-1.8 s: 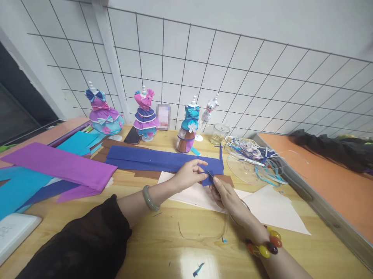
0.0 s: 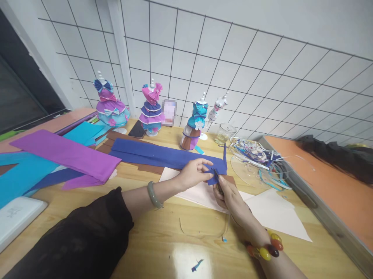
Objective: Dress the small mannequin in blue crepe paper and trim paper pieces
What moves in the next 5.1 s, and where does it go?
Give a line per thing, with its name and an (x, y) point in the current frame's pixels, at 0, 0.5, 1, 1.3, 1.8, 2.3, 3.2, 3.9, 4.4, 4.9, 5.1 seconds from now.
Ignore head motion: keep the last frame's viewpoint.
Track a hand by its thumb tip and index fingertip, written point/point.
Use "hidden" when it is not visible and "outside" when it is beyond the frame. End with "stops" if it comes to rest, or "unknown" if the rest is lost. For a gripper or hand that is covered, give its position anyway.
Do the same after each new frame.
left hand: (214, 176)/(214, 166) (216, 174)/(214, 168) (215, 174)/(212, 166) (216, 176)/(213, 165) (216, 177)/(213, 168) (217, 179)/(213, 171) (218, 180)/(214, 173) (218, 177)/(212, 171) (219, 178)/(211, 177) stops

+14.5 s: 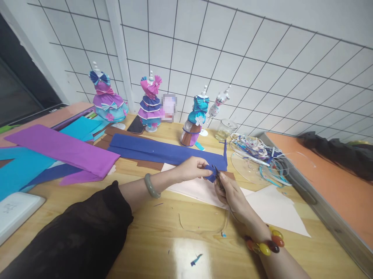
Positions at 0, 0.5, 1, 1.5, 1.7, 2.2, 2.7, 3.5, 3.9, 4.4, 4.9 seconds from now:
small blue crepe paper piece: (211, 174) (210, 173) (210, 173) (210, 172) (209, 171) (209, 169) stops
left hand: (214, 174)/(211, 173) (214, 173)/(210, 172) (214, 172)/(210, 172) (214, 171)/(209, 171) (214, 171)/(209, 171) (213, 169)/(210, 164) (212, 171)/(213, 159) stops

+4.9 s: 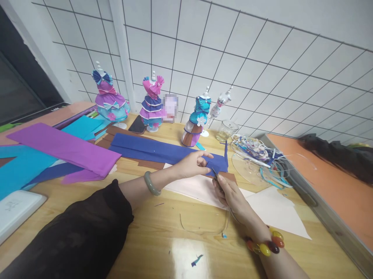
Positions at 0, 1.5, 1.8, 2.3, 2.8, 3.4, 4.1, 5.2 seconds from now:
small blue crepe paper piece: (211, 168) (211, 167) (212, 167) (211, 167) (211, 170) (210, 172) (211, 174) (213, 176)

